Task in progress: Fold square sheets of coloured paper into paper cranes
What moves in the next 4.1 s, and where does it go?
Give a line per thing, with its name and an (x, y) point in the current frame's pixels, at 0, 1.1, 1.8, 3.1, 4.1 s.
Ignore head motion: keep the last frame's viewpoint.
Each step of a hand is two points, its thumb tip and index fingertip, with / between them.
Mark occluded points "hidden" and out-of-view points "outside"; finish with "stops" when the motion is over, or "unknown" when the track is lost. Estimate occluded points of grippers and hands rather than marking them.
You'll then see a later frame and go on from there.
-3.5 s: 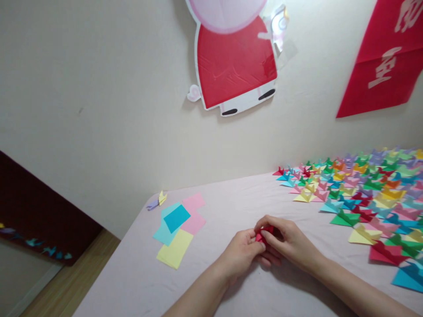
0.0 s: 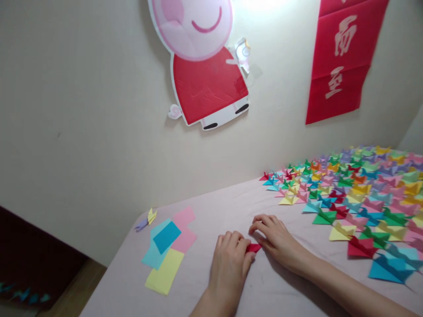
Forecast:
red paper crane: (253, 248) (249, 247) (249, 246) (247, 242) (244, 234)
left hand: (251, 253)/(252, 249) (247, 249)/(248, 250) (245, 244)/(245, 249) (245, 241)/(246, 247) (238, 235)/(241, 241)
right hand: (260, 235)/(251, 237) (255, 245)/(256, 248) (253, 242)/(253, 245) (250, 238)/(255, 244) (257, 221)/(261, 228)

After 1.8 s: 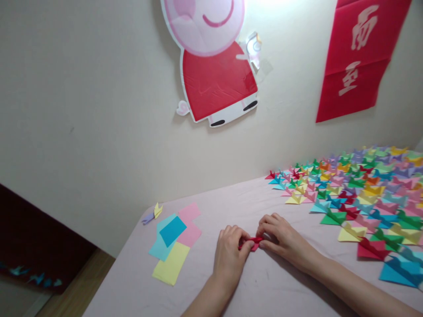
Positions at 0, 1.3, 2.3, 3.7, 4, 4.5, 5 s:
red paper crane: (254, 242) (252, 238) (250, 231) (249, 227) (250, 230) (248, 230) (249, 235)
left hand: (250, 240)/(250, 246) (251, 237)/(252, 243) (244, 231)/(246, 237) (252, 230)/(253, 232) (254, 233)/(256, 237) (252, 231)/(251, 235) (250, 229)/(251, 234)
right hand: (258, 239)/(259, 242) (256, 234)/(260, 241) (263, 218)/(267, 225) (252, 227)/(251, 232) (253, 226)/(253, 231) (251, 229)/(251, 232) (251, 230)/(252, 237)

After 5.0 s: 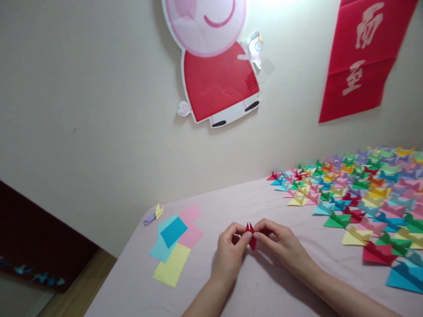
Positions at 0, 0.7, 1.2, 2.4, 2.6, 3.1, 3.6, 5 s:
red paper crane: (251, 237) (251, 235) (251, 235) (253, 236) (253, 237) (254, 237) (255, 237) (259, 231)
left hand: (252, 232)/(252, 237) (253, 234)/(253, 240) (251, 233)/(252, 239) (248, 231)/(249, 233) (249, 231)/(250, 235) (250, 230)/(251, 235) (252, 232)/(254, 240) (257, 242)/(258, 251)
right hand: (253, 232)/(254, 239) (254, 231)/(255, 236) (254, 230)/(255, 236) (254, 233)/(258, 241) (253, 234)/(255, 241) (253, 233)/(256, 240) (253, 231)/(257, 239) (258, 224)/(261, 231)

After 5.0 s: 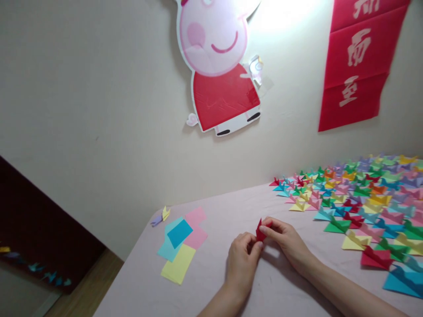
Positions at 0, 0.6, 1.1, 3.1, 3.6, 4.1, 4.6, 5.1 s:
red paper crane: (260, 232) (263, 235) (263, 236) (261, 234) (264, 229) (269, 237) (258, 233) (255, 232)
left hand: (260, 244)/(260, 252) (256, 235)/(260, 230) (256, 234)/(258, 234) (259, 228)/(256, 237) (259, 231)/(257, 232) (260, 236)/(261, 238) (254, 229)/(253, 236) (249, 226)/(248, 236)
right hand: (259, 226)/(263, 233) (260, 226)/(262, 231) (258, 229)/(261, 231) (260, 231)/(259, 235) (260, 228)/(261, 233) (259, 229)/(265, 235) (259, 227)/(260, 217) (260, 231)/(257, 234)

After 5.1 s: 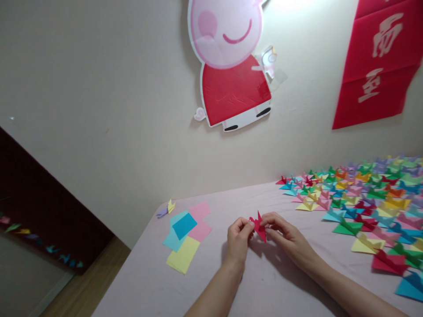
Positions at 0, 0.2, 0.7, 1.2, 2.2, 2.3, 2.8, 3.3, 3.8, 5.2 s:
left hand: (254, 223)/(252, 232) (253, 223)/(253, 232) (256, 224)/(254, 234) (262, 225)/(259, 236) (263, 225)/(259, 229) (262, 225)/(258, 230) (262, 226)/(249, 227) (269, 237)/(266, 243) stops
right hand: (266, 228)/(261, 230) (265, 228)/(261, 229) (264, 230)/(262, 231) (263, 226)/(268, 229) (262, 224)/(266, 230) (262, 225)/(267, 230) (262, 227)/(263, 223) (264, 226)/(269, 234) (265, 222)/(267, 230) (264, 228)/(264, 236)

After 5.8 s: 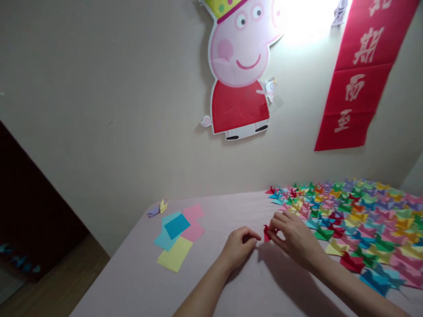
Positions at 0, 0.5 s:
red paper crane: (268, 233) (297, 219)
right hand: (269, 229)/(275, 237) (300, 216)/(305, 223)

